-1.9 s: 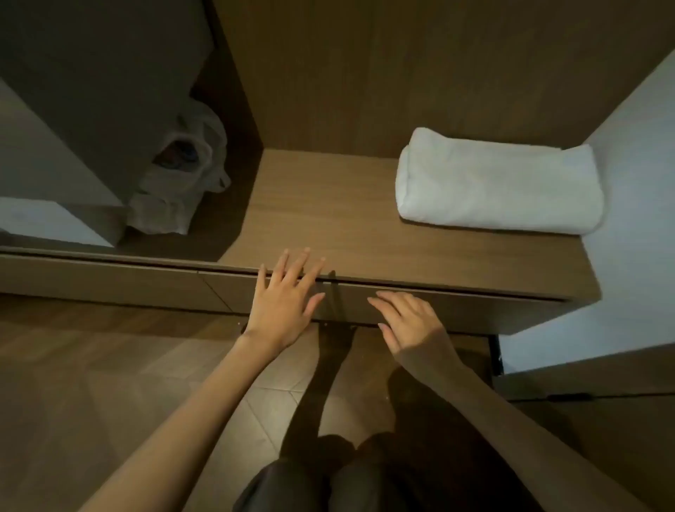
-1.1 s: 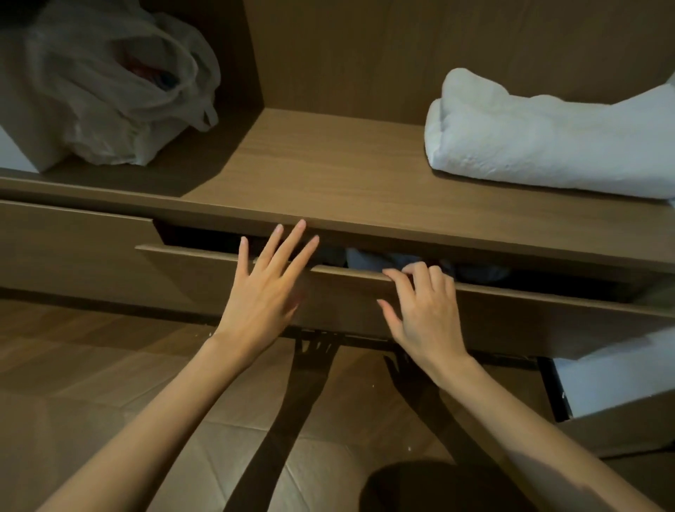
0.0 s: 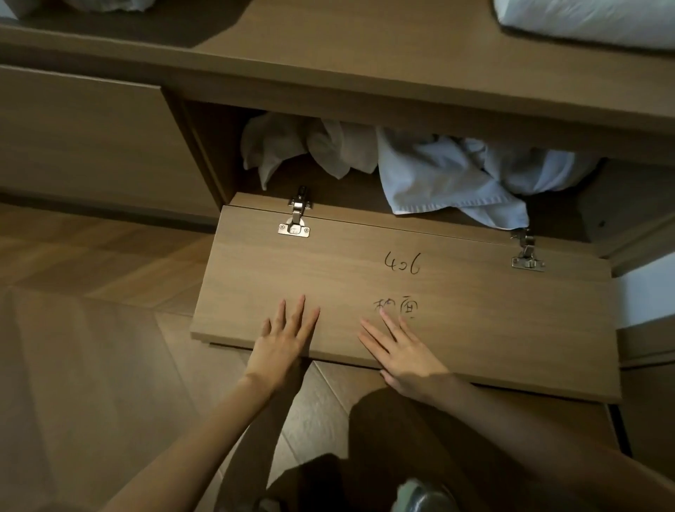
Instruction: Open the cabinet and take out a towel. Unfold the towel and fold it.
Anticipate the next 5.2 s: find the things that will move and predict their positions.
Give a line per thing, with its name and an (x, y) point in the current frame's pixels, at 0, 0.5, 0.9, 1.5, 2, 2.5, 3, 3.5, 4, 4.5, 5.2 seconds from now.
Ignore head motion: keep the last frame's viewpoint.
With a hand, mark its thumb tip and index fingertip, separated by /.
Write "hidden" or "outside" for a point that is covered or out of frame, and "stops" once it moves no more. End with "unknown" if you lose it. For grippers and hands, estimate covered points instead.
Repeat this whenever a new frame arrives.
white towel: (443, 182) (443, 182) (442, 178) (425, 177) (421, 213) (396, 221) (427, 86) hidden hidden hidden hidden
left hand: (291, 379)/(307, 308) (332, 291)/(332, 257) (337, 291)/(333, 258) (367, 250)/(350, 198) (429, 165)/(381, 103) (348, 136)/(365, 100) outside unknown
right hand: (387, 381)/(362, 333) (417, 233)/(413, 201) (401, 214)/(403, 205) (451, 161)/(450, 157) (493, 143)/(489, 131) (439, 214)/(438, 172) outside unknown

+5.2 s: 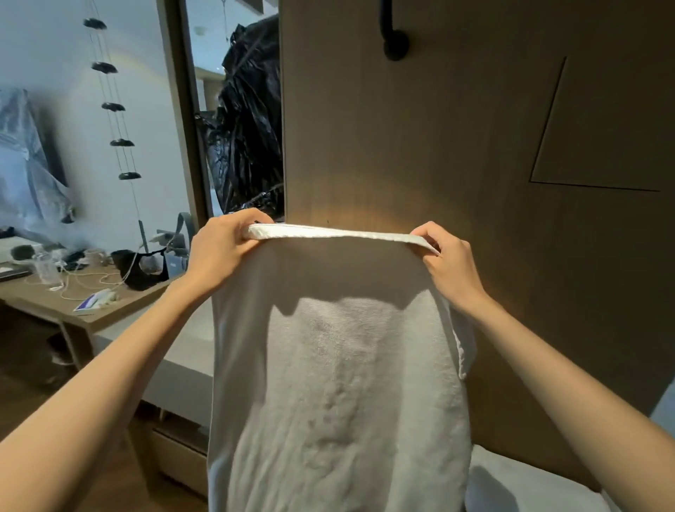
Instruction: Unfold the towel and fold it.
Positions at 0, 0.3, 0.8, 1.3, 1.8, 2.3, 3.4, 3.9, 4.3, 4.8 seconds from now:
white towel: (340, 380) (276, 345) (291, 278) (319, 218) (319, 225) (291, 279) (304, 341) (301, 335) (291, 317) (299, 330)
left hand: (265, 235)/(272, 224) (227, 216)/(229, 205) (238, 160)/(250, 160) (278, 125)/(281, 125) (287, 138)/(290, 135) (275, 210)/(282, 209) (258, 344)/(261, 333) (253, 335)/(254, 329) (271, 311)/(275, 301) (308, 296)/(315, 286)
right hand: (409, 248)/(408, 247) (357, 227)/(354, 227) (345, 166)/(347, 169) (357, 125)/(360, 127) (358, 135)/(360, 138) (340, 220)/(341, 222) (284, 353)/(287, 340) (252, 358)/(257, 339) (286, 306)/(289, 293) (322, 282)/(334, 282)

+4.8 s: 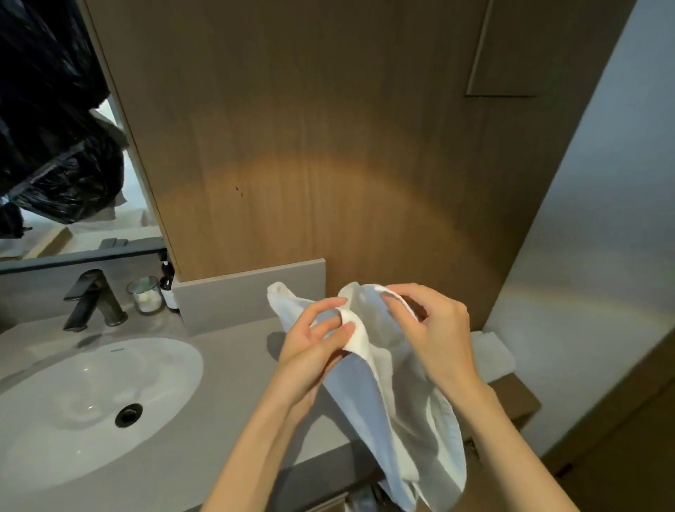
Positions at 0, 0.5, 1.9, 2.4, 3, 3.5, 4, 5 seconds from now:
white towel: (385, 385) (548, 503) outside outside outside outside outside (314, 455)
left hand: (356, 325)/(349, 303) (504, 379)/(503, 362) (592, 449)/(598, 454) (603, 464)/(562, 460) outside (457, 510)/(456, 492) (379, 466)/(407, 447) (176, 352)/(160, 373)
right hand: (387, 298)/(381, 287) (541, 398)/(522, 373) (621, 462)/(593, 441) outside outside outside outside/(665, 444) (414, 317)/(403, 313)

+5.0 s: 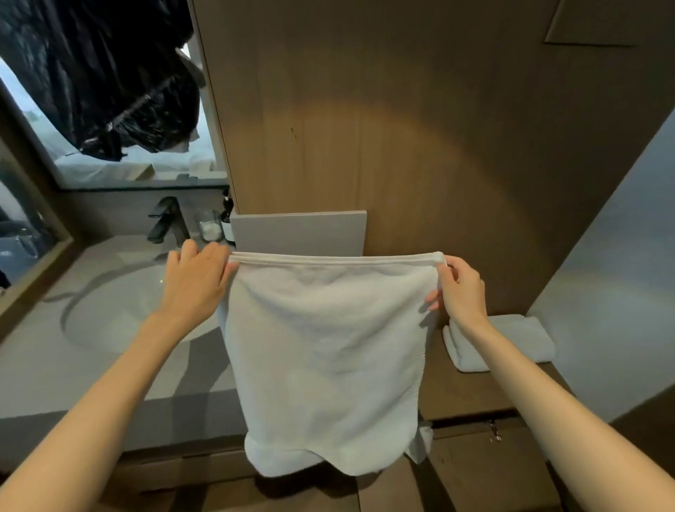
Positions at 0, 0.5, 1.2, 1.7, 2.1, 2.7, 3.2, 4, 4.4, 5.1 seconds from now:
white towel: (332, 359) (308, 308) (312, 312) (311, 316) (303, 323) (307, 331) (312, 326) (309, 330) (310, 336) (311, 347)
left hand: (231, 257)/(217, 271) (233, 209)/(222, 214) (246, 253)/(245, 252) (252, 260)/(252, 247) (256, 302)/(256, 286) (245, 406)/(243, 383) (231, 418)/(220, 405) (206, 428)/(209, 426) (216, 483)/(216, 474) (234, 499)/outside
right hand: (443, 263)/(434, 260) (398, 209)/(397, 208) (372, 247)/(369, 250) (356, 265)/(365, 248) (308, 314)/(307, 298) (308, 376)/(292, 355) (309, 385)/(292, 361) (304, 379)/(293, 366) (308, 393)/(292, 366) (314, 394)/(300, 368)

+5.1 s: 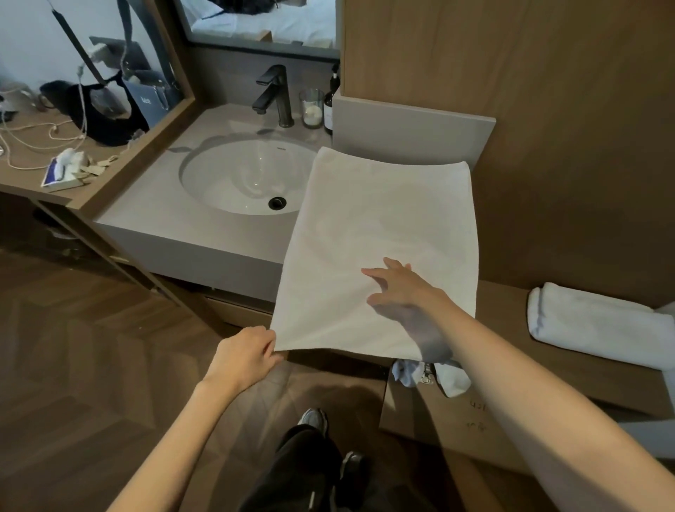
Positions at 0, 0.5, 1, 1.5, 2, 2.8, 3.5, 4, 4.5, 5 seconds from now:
white towel: (380, 253) (381, 248) (382, 256) (382, 237) (379, 238) (383, 237) (387, 238) (379, 238) (376, 250) (370, 254)
left hand: (281, 351)/(266, 355) (368, 277)/(377, 261) (374, 276)/(381, 260) (362, 261)/(368, 243) (335, 254)/(335, 238) (366, 204)/(371, 187) (366, 183)/(363, 166) (355, 187)/(360, 177) (331, 213)/(337, 210) (308, 237)/(282, 210)
right hand: (370, 297)/(363, 270) (459, 329)/(480, 304) (466, 328)/(462, 329) (453, 292)/(451, 273) (425, 273)/(437, 253) (383, 210)/(387, 194) (430, 189)/(435, 177) (421, 225)/(428, 209) (414, 248)/(414, 230) (429, 231)/(443, 217)

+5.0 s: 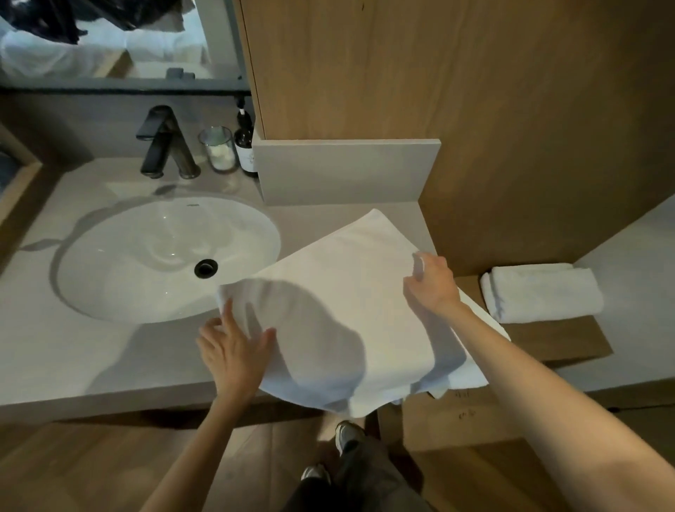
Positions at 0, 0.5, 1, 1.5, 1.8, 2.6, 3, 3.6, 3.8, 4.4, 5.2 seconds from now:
white towel: (353, 322) (356, 318) (375, 309) (385, 300) (382, 254) (364, 292) (361, 297) (361, 278) (361, 279) (362, 284) (362, 286)
left hand: (274, 328)/(229, 302) (266, 336)/(258, 355) (280, 228)/(259, 216) (280, 206)/(276, 169) (257, 114)/(244, 75) (254, 355)/(247, 347) (273, 323)/(255, 304) (265, 260)/(262, 269) (265, 269)/(261, 276) (262, 286)/(254, 305) (319, 309)/(311, 277)
right hand: (407, 277)/(415, 256) (407, 263)/(421, 268) (483, 227)/(495, 216) (524, 225)/(531, 190) (558, 150)/(575, 129) (470, 359)/(480, 353) (447, 338)/(474, 320) (466, 287)/(464, 293) (463, 293)/(463, 301) (461, 303)/(470, 305) (399, 314)/(406, 283)

